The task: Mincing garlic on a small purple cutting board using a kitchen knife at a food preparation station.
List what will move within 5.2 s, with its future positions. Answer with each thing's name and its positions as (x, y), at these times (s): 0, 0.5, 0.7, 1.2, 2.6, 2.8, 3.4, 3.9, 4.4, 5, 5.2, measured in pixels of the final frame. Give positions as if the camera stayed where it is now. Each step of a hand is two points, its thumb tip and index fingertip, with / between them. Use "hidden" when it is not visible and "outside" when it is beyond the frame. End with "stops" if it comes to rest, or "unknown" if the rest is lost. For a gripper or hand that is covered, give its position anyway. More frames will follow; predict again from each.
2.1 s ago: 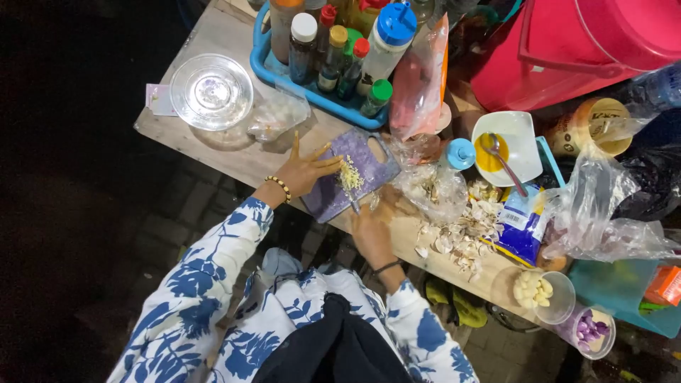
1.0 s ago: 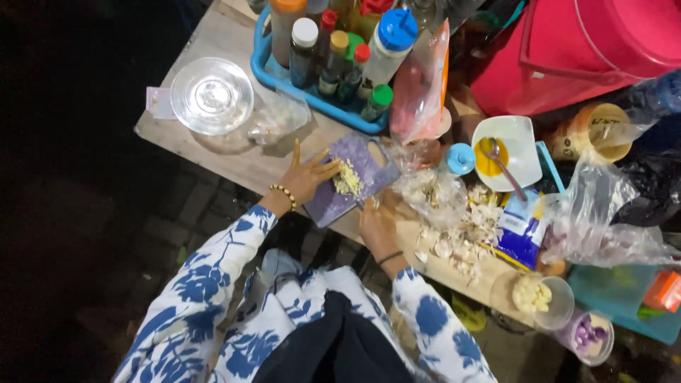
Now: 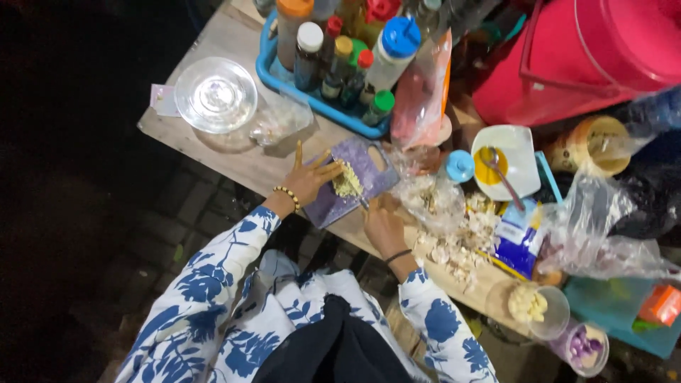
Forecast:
kitchen knife: (361, 197) (371, 186) (362, 190) (349, 203) (367, 196) (376, 185) (380, 186) (349, 196) (339, 201) (332, 213) (337, 209)
left hand: (314, 180)/(344, 168) (325, 166)/(356, 159) (320, 168)/(348, 161) (308, 177)/(334, 172) (316, 180)/(343, 167) (295, 193)/(316, 171) (293, 202)/(300, 172) (290, 202)/(298, 168) (292, 203)/(300, 168) (271, 207)/(287, 178) (267, 212)/(284, 184)
right hand: (361, 208)/(373, 202) (373, 200)/(383, 198) (361, 203)/(370, 200) (348, 215)/(364, 205) (370, 212)/(380, 200) (376, 206)/(390, 204) (377, 203)/(391, 207) (342, 216)/(355, 217) (332, 223)/(339, 227) (331, 229)/(345, 227) (336, 227)/(348, 227)

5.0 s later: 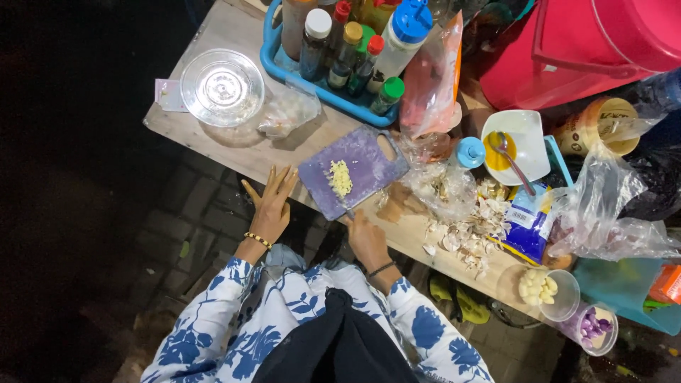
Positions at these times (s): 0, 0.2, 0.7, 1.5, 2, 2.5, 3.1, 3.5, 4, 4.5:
kitchen knife: (344, 204) (349, 200) (338, 198) (355, 198) (358, 197) (360, 192) (365, 189) (368, 189) (376, 173) (367, 186)
left hand: (283, 201)/(299, 171) (279, 206)/(296, 177) (279, 208)/(294, 178) (317, 177)/(342, 160) (318, 178)/(340, 159) (317, 179)/(340, 158) (321, 179)/(344, 158) (324, 179)/(347, 158) (329, 158)/(355, 144) (316, 172)/(343, 158)
right hand: (344, 221)/(357, 218) (349, 218)/(360, 217) (337, 217)/(344, 220) (359, 212)/(370, 209) (360, 208)/(372, 201) (366, 206)/(377, 199) (368, 202)/(380, 195) (371, 200)/(383, 194) (385, 190)/(394, 184) (373, 201)/(385, 196)

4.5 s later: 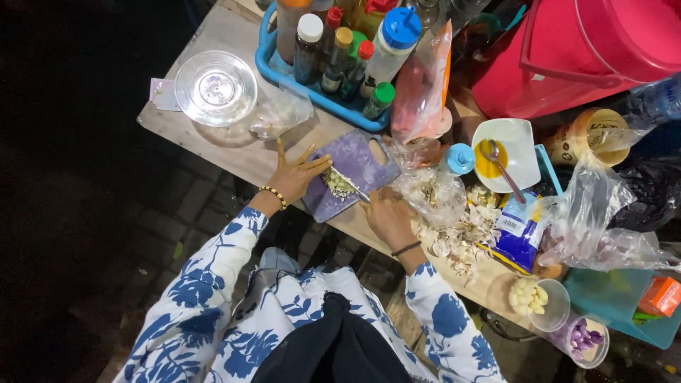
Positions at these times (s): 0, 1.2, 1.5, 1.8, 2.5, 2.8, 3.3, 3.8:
kitchen knife: (355, 189) (355, 192) (358, 190) (357, 187) (351, 195) (337, 203) (357, 185) (356, 192)
left hand: (306, 174)/(332, 161) (309, 175)/(331, 163) (312, 177)/(332, 163) (313, 174)/(335, 161) (312, 165)/(335, 155) (295, 178)/(322, 171) (305, 176)/(330, 161) (309, 175)/(331, 163)
right hand: (361, 204)/(373, 200) (359, 206)/(371, 200) (362, 202)/(380, 198) (361, 201)/(375, 197) (354, 208)/(362, 203) (336, 220)/(346, 221) (365, 199)/(376, 196) (361, 203)/(371, 200)

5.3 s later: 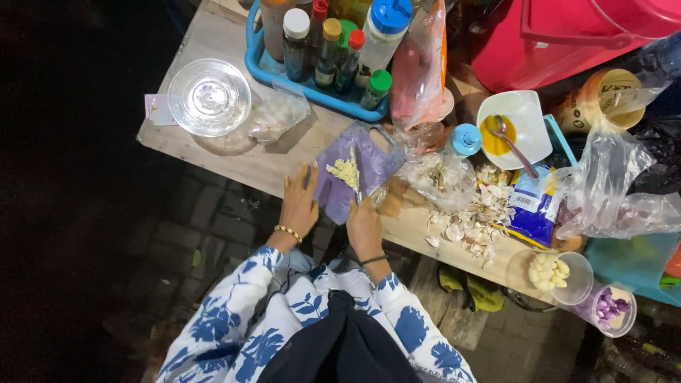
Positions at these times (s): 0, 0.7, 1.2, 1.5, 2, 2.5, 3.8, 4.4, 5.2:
kitchen knife: (356, 183) (354, 195) (360, 197) (365, 197) (367, 195) (380, 178) (360, 197) (355, 195) (363, 196)
left hand: (313, 202)/(317, 166) (316, 197)/(327, 165) (341, 170)/(356, 154) (343, 173)/(358, 159) (346, 172)/(358, 156) (355, 162)/(366, 145) (343, 169)/(357, 158) stops
right hand: (352, 202)/(359, 208) (351, 213)/(359, 221) (358, 212)/(368, 209) (363, 213)/(370, 212) (368, 209)/(375, 205) (384, 197)/(389, 194) (359, 213)/(366, 217) (353, 211)/(360, 218) (365, 210)/(379, 208)

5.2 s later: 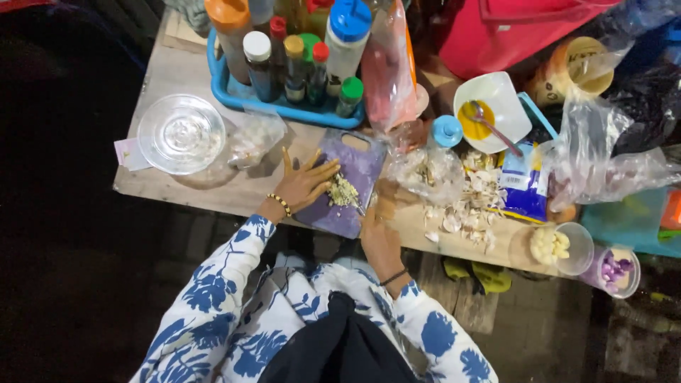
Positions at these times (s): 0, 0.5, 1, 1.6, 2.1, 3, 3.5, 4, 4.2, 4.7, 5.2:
kitchen knife: (354, 205) (357, 205) (360, 204) (367, 184) (355, 206) (358, 202) (367, 191) (367, 200) (367, 203) (374, 211) (375, 222)
small purple cutting board: (343, 183) (343, 183) (343, 183) (343, 183) (343, 183) (343, 183) (343, 183) (343, 183) (343, 183) (343, 183) (339, 198)
pile of minced garlic: (343, 191) (343, 191) (343, 191) (343, 191) (343, 191) (343, 191) (343, 191) (343, 191) (343, 191) (343, 191) (336, 210)
left hand: (331, 182)/(342, 167) (332, 182)/(343, 165) (337, 179)/(346, 163) (343, 167)/(353, 153) (331, 178)/(343, 166) (331, 179)/(342, 166) (299, 213)/(305, 197) (307, 226)/(320, 206) (307, 228)/(322, 208) (304, 224)/(302, 194) (301, 249)/(292, 221)
right hand: (359, 219)/(372, 214) (360, 218)/(373, 208) (361, 215)/(372, 212) (375, 202)/(383, 201) (358, 220)/(369, 218) (360, 218)/(372, 212) (373, 215)/(366, 226) (368, 228)/(363, 230) (368, 232)/(364, 232) (372, 235)/(362, 238) (373, 253)/(364, 256)

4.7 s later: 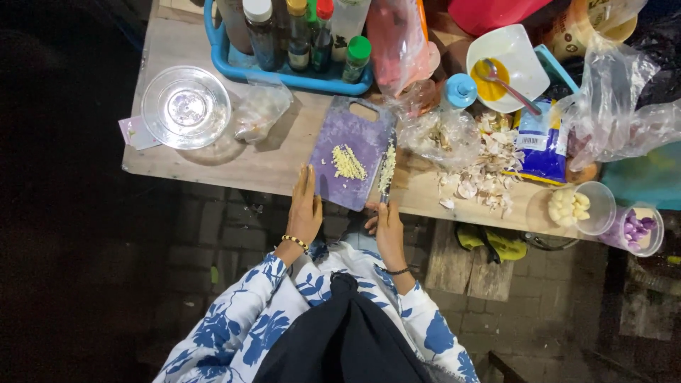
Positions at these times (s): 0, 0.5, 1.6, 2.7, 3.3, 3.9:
kitchen knife: (386, 179) (389, 190) (380, 180) (421, 167) (444, 158) (404, 153)
small purple cutting board: (352, 153) (349, 169) (359, 173) (357, 138) (353, 145) (365, 162)
pile of minced garlic: (348, 163) (347, 181) (361, 186) (360, 150) (362, 158) (370, 173)
left hand: (316, 196)/(312, 164) (314, 221)/(304, 193) (351, 215)/(350, 218) (348, 185)/(350, 185) (345, 190)/(346, 192) (350, 205)/(350, 206)
right hand: (386, 203)/(376, 207) (388, 221)/(379, 225) (407, 204)/(408, 195) (456, 195)/(456, 180) (463, 190)/(457, 182) (429, 176)/(427, 183)

